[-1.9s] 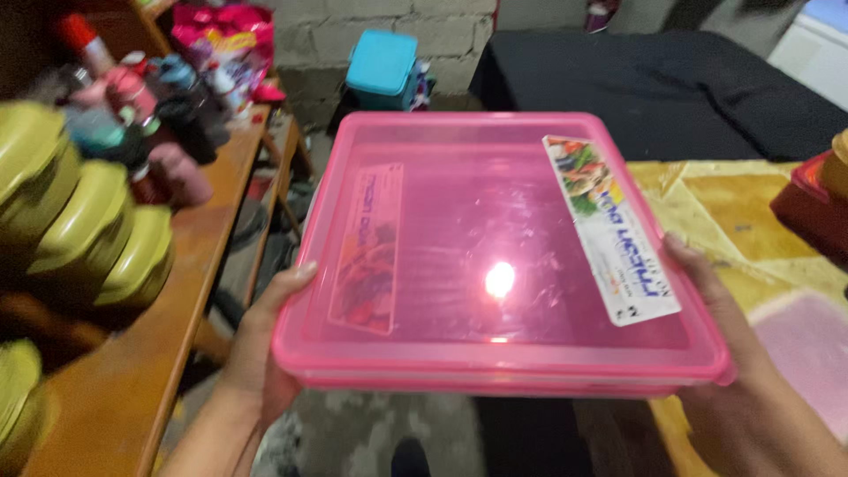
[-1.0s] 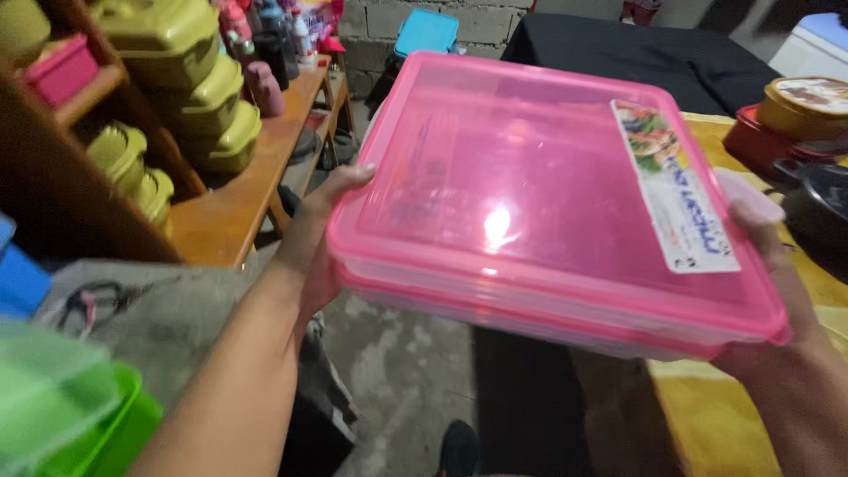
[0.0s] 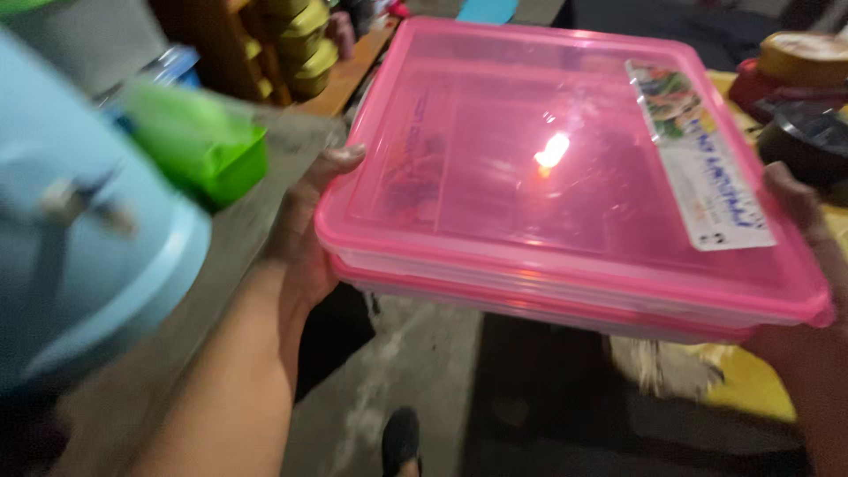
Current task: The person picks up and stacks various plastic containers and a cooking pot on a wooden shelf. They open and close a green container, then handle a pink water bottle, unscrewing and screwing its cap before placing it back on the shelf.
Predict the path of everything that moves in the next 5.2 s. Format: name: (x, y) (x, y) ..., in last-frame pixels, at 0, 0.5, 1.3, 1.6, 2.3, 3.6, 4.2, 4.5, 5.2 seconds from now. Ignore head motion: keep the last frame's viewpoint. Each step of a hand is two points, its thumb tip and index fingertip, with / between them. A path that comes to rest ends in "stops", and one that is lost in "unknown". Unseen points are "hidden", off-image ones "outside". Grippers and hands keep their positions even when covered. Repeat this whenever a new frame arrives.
stack of flat pink Fresh Box containers: (556, 175) (562, 316) hidden hidden hidden hidden hidden hidden hidden
left hand: (348, 147)/(397, 150) (236, 310)/(319, 263) unknown
right hand: (764, 179)/(699, 181) (816, 254)/(713, 253) unknown

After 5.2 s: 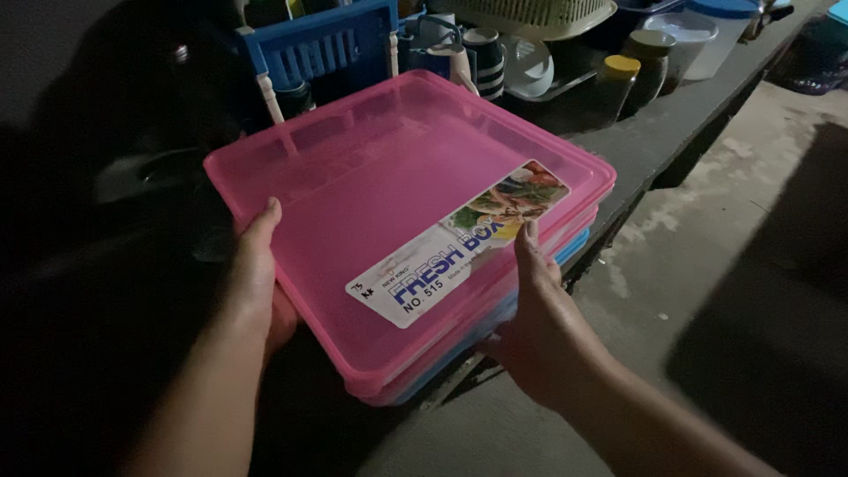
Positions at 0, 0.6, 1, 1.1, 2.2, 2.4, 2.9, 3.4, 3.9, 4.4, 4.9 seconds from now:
stack of flat pink Fresh Box containers: (408, 223) (405, 233) (343, 309) (343, 309) hidden hidden hidden hidden hidden hidden hidden
left hand: (272, 191)/(277, 204) (268, 234)/(192, 253) (512, 251)/(510, 207) (609, 301)/(617, 253) outside outside (835, 152)/(841, 137) outside outside outside outside
right hand: (530, 225)/(538, 257) (597, 213)/(571, 242) (621, 296)/(614, 263) (684, 342)/(666, 306) outside outside outside outside outside outside outside

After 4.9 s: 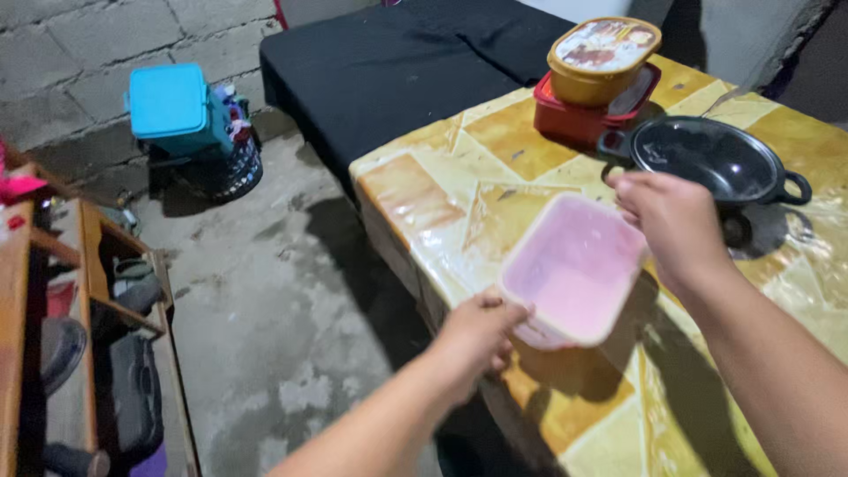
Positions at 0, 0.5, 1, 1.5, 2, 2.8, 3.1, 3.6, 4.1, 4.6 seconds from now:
stacked gold and red ice cream tubs: (599, 80) (589, 83) (544, 70) (333, 164) outside outside outside outside outside outside
left hand: (528, 311)/(525, 318) (518, 285)/(510, 291) (416, 284)/(400, 287) outside/(62, 475) unknown
right hand: (622, 187)/(609, 181) (581, 108)/(565, 117) (564, 88)/(551, 83) (413, 224)/(392, 223) outside outside (107, 437)/(110, 464) (22, 452)/(48, 436) outside outside

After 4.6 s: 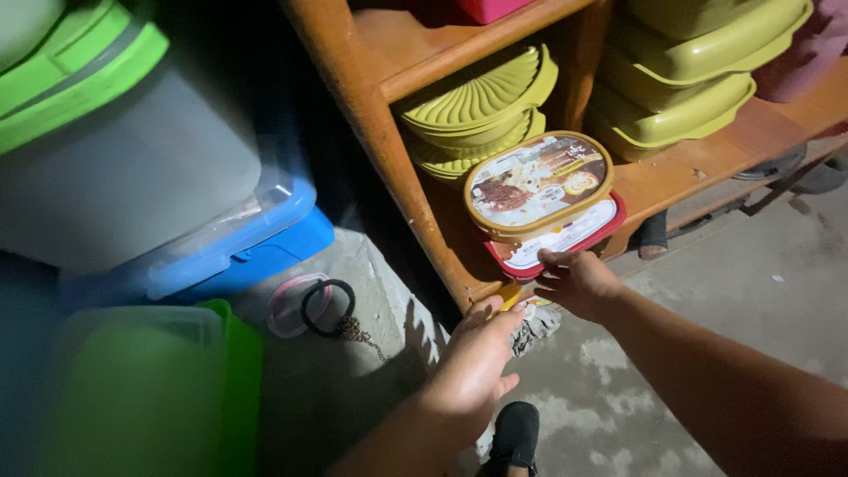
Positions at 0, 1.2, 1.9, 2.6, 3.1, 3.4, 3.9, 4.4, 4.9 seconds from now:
small pink container with translucent lid: hidden hidden hidden (811, 447) (572, 222) (534, 191) (464, 177) (459, 175) (438, 171)
stacked gold and red ice cream tubs: (543, 199) hidden hidden (433, 207) (451, 199) (442, 200) (470, 256) (463, 250) (460, 233)
left hand: (516, 310)/(499, 299) outside outside (482, 231)/(474, 235) (438, 207)/(446, 213) (430, 236)/(433, 228) (437, 247)/(421, 242) (436, 241)/(425, 240) (747, 381)/(779, 278)
right hand: (545, 251)/(540, 255) outside unknown

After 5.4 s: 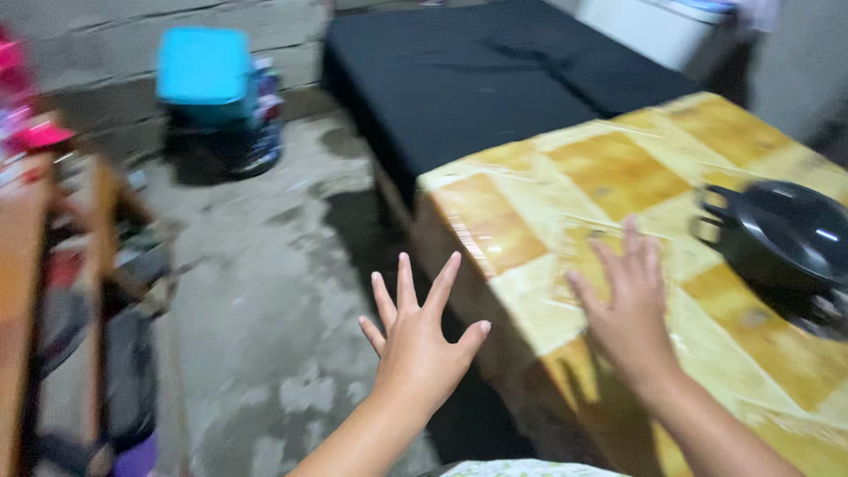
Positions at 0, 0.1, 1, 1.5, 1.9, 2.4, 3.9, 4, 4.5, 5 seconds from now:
black pot with glass lid: (784, 238) (784, 238) (805, 250) (742, 238) (596, 250) (389, 354) hidden hidden hidden hidden
left hand: (486, 335)/(457, 253) (527, 340)/(503, 257) (577, 332)/(560, 260) (568, 320)/(539, 257) (494, 260)/(467, 247) (234, 455)/(233, 433) unknown
right hand: (573, 280)/(594, 243) (653, 283)/(684, 259) outside/(842, 314) (846, 262)/(807, 257) (708, 248)/(676, 256) (485, 252)/(462, 281) outside outside outside outside

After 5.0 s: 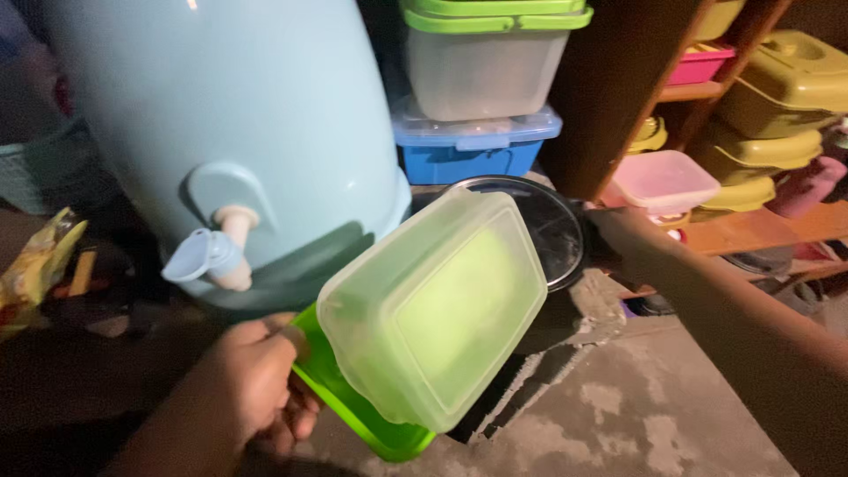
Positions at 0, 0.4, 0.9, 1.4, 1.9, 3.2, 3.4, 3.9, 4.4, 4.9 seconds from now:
black pot with glass lid: (537, 225) (499, 226) (499, 226) (499, 226) hidden hidden hidden hidden hidden hidden
bright green rectangular container: (371, 404) (290, 399) (604, 372) outside outside outside stops
clear rectangular container: (435, 305) (352, 277) (676, 253) outside outside hidden hidden hidden hidden hidden
light green container with translucent lid: (453, 305) (366, 276) (673, 268) outside outside outside outside hidden hidden hidden
left hand: (295, 341)/(315, 358) (254, 324)/(270, 350) (526, 272)/(542, 318) outside outside outside outside unknown
right hand: (584, 205)/(572, 219) (619, 226)/(615, 224) (825, 258)/(720, 250) outside outside unknown

